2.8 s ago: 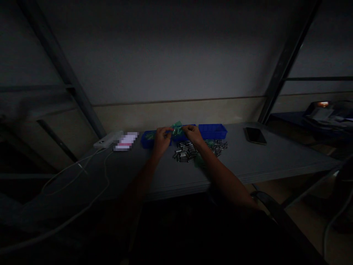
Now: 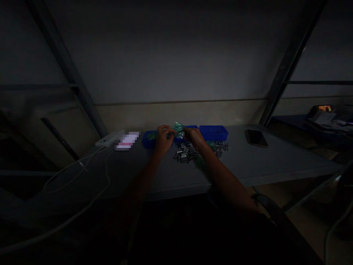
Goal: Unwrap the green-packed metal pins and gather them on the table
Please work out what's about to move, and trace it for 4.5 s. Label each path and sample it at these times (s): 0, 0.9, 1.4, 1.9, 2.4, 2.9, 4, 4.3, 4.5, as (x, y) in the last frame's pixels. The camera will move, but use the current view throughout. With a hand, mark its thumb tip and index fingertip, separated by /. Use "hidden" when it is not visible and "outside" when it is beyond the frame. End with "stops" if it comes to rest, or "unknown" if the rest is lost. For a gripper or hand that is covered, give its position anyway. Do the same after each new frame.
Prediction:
small green plastic bag: (179, 130) (175, 131) (173, 132) (173, 133) (170, 138) (174, 133) (135, 157) (163, 130) (181, 117)
left hand: (172, 135)/(175, 134) (172, 129)/(173, 137) (174, 130)/(171, 137) (174, 132)/(174, 126) (169, 127)/(173, 136) (172, 132)/(171, 132) unknown
right hand: (184, 127)/(184, 134) (180, 128)/(181, 135) (179, 134)/(175, 136) (175, 134)/(175, 136) (180, 134)/(176, 131) (180, 130)/(178, 136) (137, 148)/(146, 155) (165, 125)/(170, 132) (188, 115)/(187, 122)

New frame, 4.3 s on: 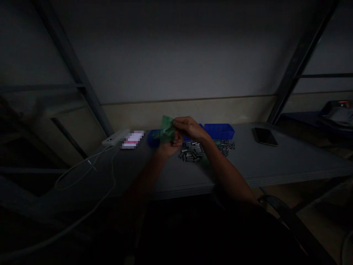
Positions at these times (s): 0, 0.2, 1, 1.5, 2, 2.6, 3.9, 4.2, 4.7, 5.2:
small green plastic bag: (167, 129) (186, 116) (178, 127) (179, 130) (174, 130) (177, 129) (177, 131) (179, 131) (180, 127) (177, 132)
left hand: (175, 125)/(177, 137) (162, 119)/(172, 133) (177, 130)/(177, 126) (172, 132)/(178, 131) (166, 123)/(174, 131) (177, 133)/(177, 130) (175, 129)/(174, 133) (177, 131)/(176, 128) (177, 135)/(179, 132) (175, 129)/(175, 133)
right hand: (170, 123)/(175, 131) (192, 113)/(191, 121) (185, 121)/(185, 131) (181, 128)/(184, 133) (182, 131)/(181, 129) (183, 131)/(182, 134) (184, 134)/(178, 133) (184, 121)/(184, 135) (184, 125)/(185, 132) (186, 133)/(178, 131)

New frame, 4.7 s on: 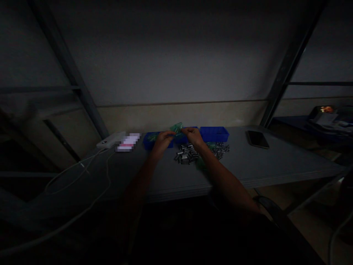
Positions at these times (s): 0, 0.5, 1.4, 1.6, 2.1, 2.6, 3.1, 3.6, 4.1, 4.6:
small green plastic bag: (177, 130) (174, 135) (176, 131) (171, 134) (147, 125) (154, 137) (153, 137) hidden hidden hidden
small green plastic bag: (201, 165) (201, 165) (201, 165) (201, 165) (201, 165) (201, 165) (201, 165) (201, 165) (202, 155) (181, 132)
left hand: (173, 138)/(176, 134) (172, 131)/(172, 136) (174, 132)/(176, 136) (169, 128)/(173, 135) (147, 127)/(146, 127) (151, 138)/(152, 136) (151, 139)/(151, 139) (152, 139)/(152, 139) (181, 141)/(183, 141) (180, 128)/(178, 133)
right hand: (180, 128)/(182, 134) (183, 136)/(175, 134) (183, 130)/(180, 130) (180, 135)/(173, 134) (180, 134)/(177, 132) (180, 134)/(178, 133) (186, 131)/(185, 132) (204, 146)/(203, 146) (200, 155)/(195, 152) (180, 130)/(182, 132)

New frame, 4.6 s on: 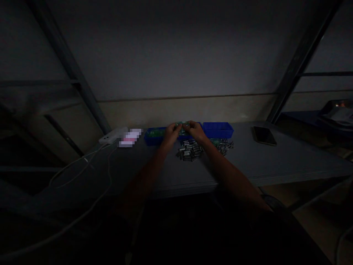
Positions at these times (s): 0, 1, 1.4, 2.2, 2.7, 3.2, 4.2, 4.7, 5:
right hand: (181, 126)/(183, 128) (182, 128)/(187, 133) (182, 129)/(186, 133) (184, 127)/(182, 126) (184, 126)/(182, 130) (185, 122)/(184, 126) (183, 124)/(182, 128) (184, 125)/(183, 126) (186, 120)/(184, 131)

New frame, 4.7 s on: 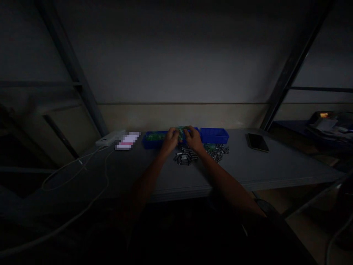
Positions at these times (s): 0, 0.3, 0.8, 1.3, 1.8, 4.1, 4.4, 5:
small green plastic bag: (181, 133) (180, 130) (184, 131) (184, 131) (182, 130) (172, 125) (171, 120) (177, 133)
left hand: (179, 130)/(179, 131) (176, 129)/(177, 127) (176, 134)/(180, 135) (180, 129)/(182, 136) (177, 131)/(176, 129) (173, 128)/(168, 128) (170, 128)/(167, 128) (172, 127)/(175, 132)
right hand: (184, 130)/(182, 130) (185, 125)/(183, 135) (184, 128)/(187, 124) (186, 131)/(185, 130) (185, 133)/(182, 133) unknown

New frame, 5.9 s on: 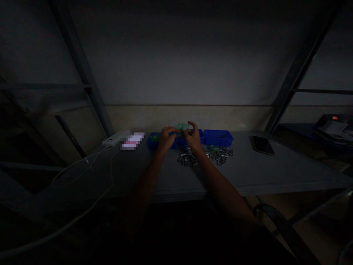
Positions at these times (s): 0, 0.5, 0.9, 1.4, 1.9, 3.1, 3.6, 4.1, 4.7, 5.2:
small green plastic bag: (183, 130) (176, 131) (175, 140) (175, 140) (178, 135) (162, 138) (159, 137) (161, 137) stops
left hand: (176, 136)/(180, 133) (172, 126)/(174, 129) (175, 133)/(175, 132) (179, 143)/(178, 139) (175, 134)/(176, 130) (157, 138)/(159, 137) (153, 135)/(155, 133) (156, 139)/(158, 137) (158, 139)/(160, 137) (158, 141)/(161, 141)
right hand: (183, 131)/(187, 123) (183, 136)/(176, 132) (178, 139)/(171, 137) (187, 133)/(185, 129) (181, 133)/(181, 133) (185, 131)/(184, 134) (185, 131)/(184, 133) (185, 131)/(183, 133) (184, 132)/(183, 135) (183, 134)/(182, 136)

